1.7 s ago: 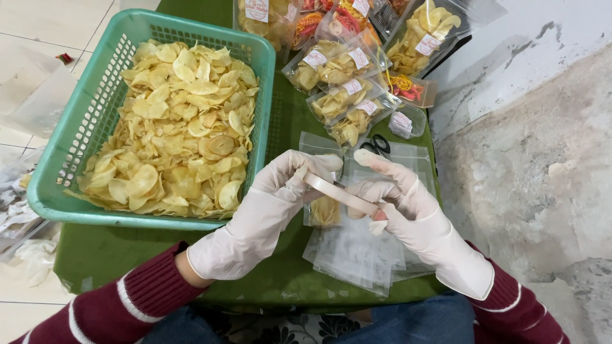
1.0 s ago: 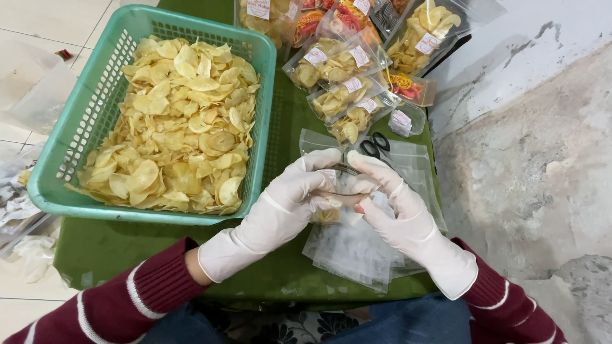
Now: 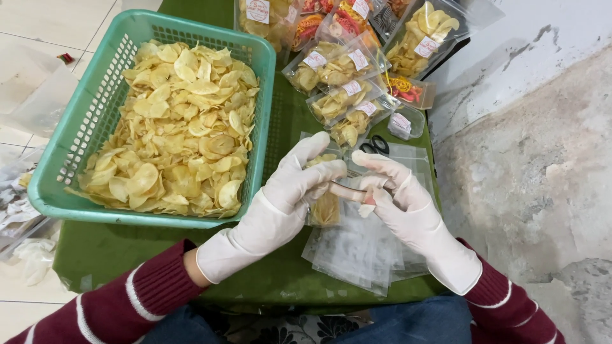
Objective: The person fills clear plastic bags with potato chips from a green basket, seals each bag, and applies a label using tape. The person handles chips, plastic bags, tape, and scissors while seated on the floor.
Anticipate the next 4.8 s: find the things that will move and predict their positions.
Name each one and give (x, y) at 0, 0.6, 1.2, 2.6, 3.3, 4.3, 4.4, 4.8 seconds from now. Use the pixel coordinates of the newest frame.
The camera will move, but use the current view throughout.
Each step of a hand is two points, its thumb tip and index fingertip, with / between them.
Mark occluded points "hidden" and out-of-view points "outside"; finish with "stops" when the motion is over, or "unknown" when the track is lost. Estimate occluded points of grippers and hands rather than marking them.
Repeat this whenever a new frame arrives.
left hand: (331, 172)/(334, 162) (313, 188)/(319, 197) (319, 181)/(322, 191) (320, 191)/(326, 203) (324, 195)/(339, 179) (356, 203)/(346, 181) (349, 199)/(334, 198) (326, 187)/(336, 172)
right hand: (370, 193)/(359, 161) (385, 197)/(368, 158) (368, 204)/(360, 166) (373, 205)/(364, 175) (369, 216)/(371, 167) (381, 207)/(378, 168) (374, 212)/(372, 175) (368, 213)/(359, 176)

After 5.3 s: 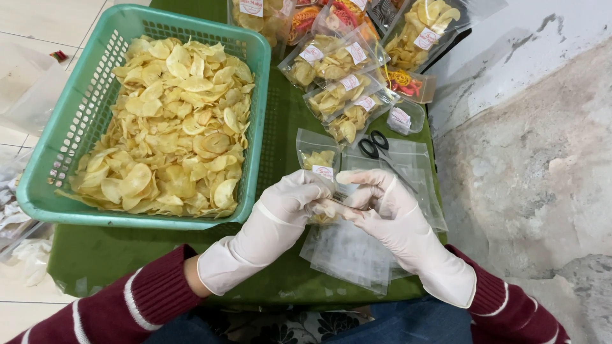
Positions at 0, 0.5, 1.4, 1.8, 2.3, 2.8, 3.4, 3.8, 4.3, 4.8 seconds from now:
roll of tan tape: (338, 203) (338, 201) (321, 170) (300, 149) (310, 158) (312, 157) (324, 146) (337, 73) (326, 82) (327, 87)
left hand: (322, 193)/(321, 197) (316, 190)/(311, 195) (329, 204)/(318, 201) (312, 184)/(300, 180) (318, 194)/(308, 190) (327, 184)/(317, 183) (326, 180)/(316, 179) (347, 100)/(342, 98) (337, 106)/(335, 100) (340, 112)/(339, 105)
right hand: (347, 213)/(346, 179) (366, 213)/(360, 183) (326, 187)/(320, 183) (308, 159)/(302, 149) (322, 174)/(318, 161) (321, 172)/(319, 166) (329, 151)/(328, 149) (335, 78)/(337, 72) (322, 93)/(325, 77) (329, 99)/(331, 87)

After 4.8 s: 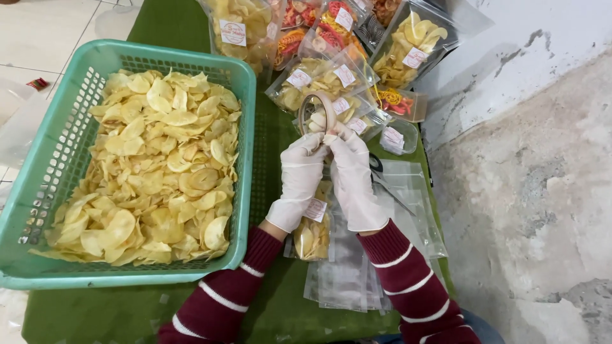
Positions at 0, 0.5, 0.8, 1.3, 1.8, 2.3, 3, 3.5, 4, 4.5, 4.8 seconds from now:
roll of tan tape: (317, 120) (317, 118) (319, 117) (323, 120) (329, 120) (329, 124) (326, 121) (320, 118) (321, 117) stops
left hand: (331, 143)/(330, 136) (330, 141)/(328, 135) (333, 142)/(330, 138) (333, 145)/(330, 147) (334, 147)/(333, 149) (336, 154)/(332, 161) (336, 150)/(336, 149) (332, 144)/(331, 139) (331, 144)/(330, 141) (332, 144)/(333, 144) (336, 148)/(336, 146)
right hand: (319, 136)/(321, 123) (326, 139)/(330, 114) (329, 137)/(330, 114) (331, 136)/(332, 123) (327, 135)/(328, 124) (333, 135)/(332, 131) (323, 129)/(323, 117) (329, 137)/(328, 111) (329, 138)/(330, 111) (333, 132)/(333, 114) (335, 136)/(337, 119)

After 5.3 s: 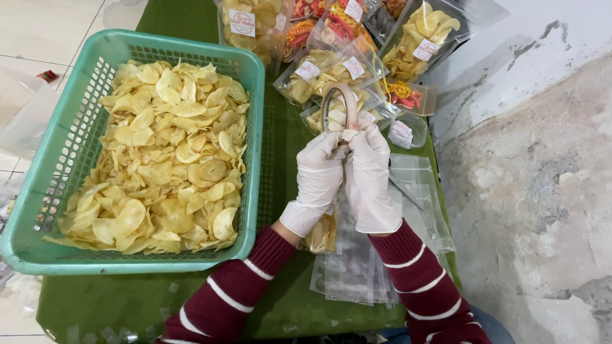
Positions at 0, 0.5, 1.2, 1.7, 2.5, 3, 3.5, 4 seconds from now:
roll of tan tape: (338, 113) (334, 113) (343, 117) (354, 117) (373, 110) (375, 112) (376, 114) (371, 116)
left hand: (349, 146)/(348, 141) (344, 141)/(343, 135) (349, 150)/(349, 146) (347, 140)/(347, 133) (367, 135)/(337, 108) (366, 136)/(341, 128) (331, 125)/(333, 133) (358, 131)/(338, 136)
right hand: (345, 129)/(347, 116) (348, 124)/(346, 119) (360, 125)/(357, 125) (373, 115)/(352, 105) (384, 117)/(390, 105) (371, 138)/(376, 126) (376, 137)/(379, 127) (370, 141)/(372, 132)

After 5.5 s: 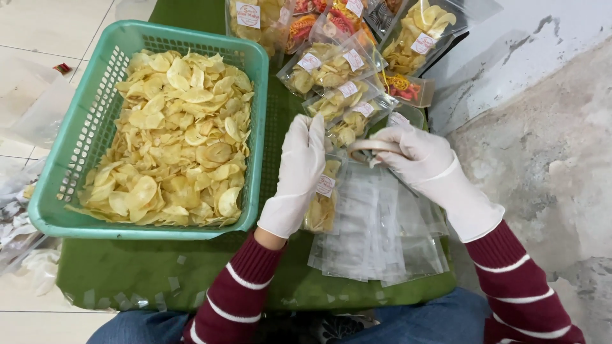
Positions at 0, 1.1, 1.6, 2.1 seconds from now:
roll of tan tape: (376, 153) (364, 196) (358, 190) (366, 186)
left hand: (319, 119)/(320, 139) (318, 156)/(329, 161) (317, 155)/(328, 161) (314, 153)/(316, 157)
right hand: (378, 151)/(371, 138) (362, 168)/(362, 179) (362, 164)/(359, 174) (365, 165)/(361, 161)

